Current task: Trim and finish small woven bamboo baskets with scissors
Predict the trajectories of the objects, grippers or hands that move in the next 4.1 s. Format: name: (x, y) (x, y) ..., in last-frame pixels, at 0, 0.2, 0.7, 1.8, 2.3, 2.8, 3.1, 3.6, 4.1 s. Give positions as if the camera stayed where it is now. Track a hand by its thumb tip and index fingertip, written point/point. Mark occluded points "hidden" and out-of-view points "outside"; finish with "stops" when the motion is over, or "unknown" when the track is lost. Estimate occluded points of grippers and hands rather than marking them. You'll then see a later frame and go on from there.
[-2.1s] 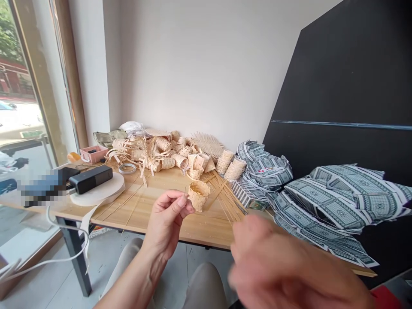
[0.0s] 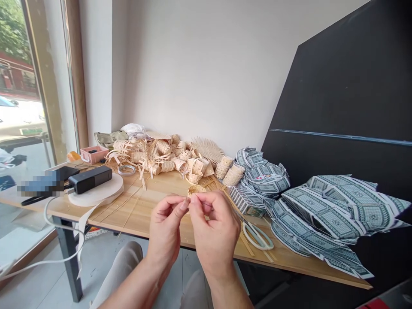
thin bamboo strip: (189, 198) (191, 198) (188, 198) (185, 199) (186, 200) (185, 200) (185, 200) (185, 201) (192, 189)
left hand: (188, 201)/(187, 201) (185, 201)/(188, 199) (178, 201)/(187, 198) (176, 203)/(185, 198) (177, 203)/(187, 199) (176, 203)/(186, 200) (176, 205)/(186, 199) (177, 206)/(187, 200) (183, 187)/(182, 188)
right hand: (196, 195)/(193, 202) (197, 194)/(197, 202) (195, 192)/(195, 199) (190, 194)/(191, 199) (192, 194)/(192, 199) (192, 195)/(191, 200) (190, 195)/(191, 200) (191, 196)/(191, 201) (207, 176)/(207, 178)

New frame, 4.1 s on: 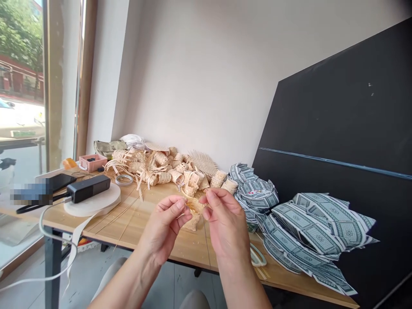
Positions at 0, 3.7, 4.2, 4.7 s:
thin bamboo strip: (193, 203) hidden (257, 222) (231, 210)

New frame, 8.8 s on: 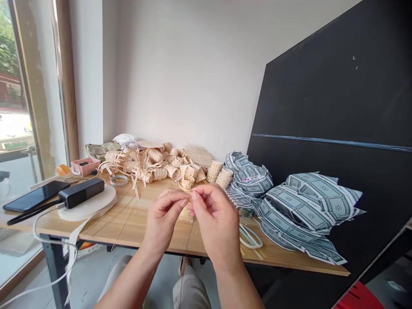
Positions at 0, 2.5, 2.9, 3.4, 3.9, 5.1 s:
thin bamboo strip: (191, 197) (182, 200) (180, 198) (177, 195) (176, 192) (182, 195)
left hand: (189, 200)/(192, 199) (180, 199)/(178, 199) (178, 198)/(177, 198) (178, 197)/(177, 196) (180, 196)/(177, 196) (182, 199)/(180, 196)

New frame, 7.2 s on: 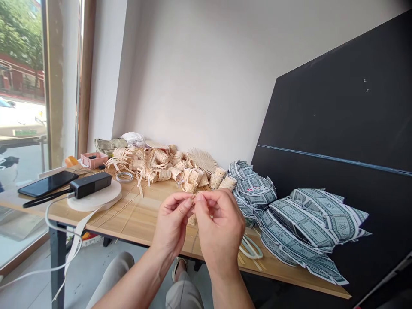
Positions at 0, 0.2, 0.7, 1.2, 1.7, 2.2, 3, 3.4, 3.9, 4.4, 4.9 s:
left hand: (193, 199)/(190, 196) (194, 200)/(191, 197) (190, 200)/(190, 196) (190, 202)/(194, 198) (190, 202)/(194, 198) (192, 203)/(195, 199) (192, 204)/(196, 200) (193, 205)/(196, 200) (194, 205)/(197, 201) stops

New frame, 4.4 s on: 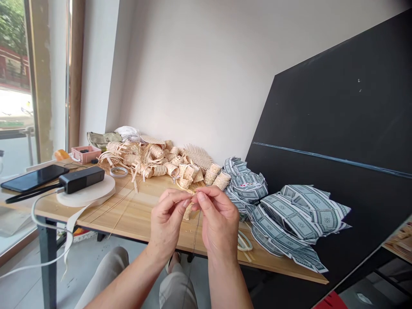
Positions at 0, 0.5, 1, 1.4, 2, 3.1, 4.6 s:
thin bamboo strip: (193, 195) (194, 195) (195, 197) (197, 203) (196, 207) (218, 229) (231, 254)
left hand: (188, 201)/(192, 196) (190, 202)/(194, 198) (192, 203)/(196, 200) (195, 205)/(201, 207) (190, 200)/(192, 203) (215, 203)/(201, 206) (231, 176)/(226, 181)
right hand: (199, 193)/(198, 192) (198, 194)/(198, 189) (200, 196)/(198, 195) (201, 198)/(201, 200) (202, 207)/(203, 210) (228, 237)/(226, 245) outside

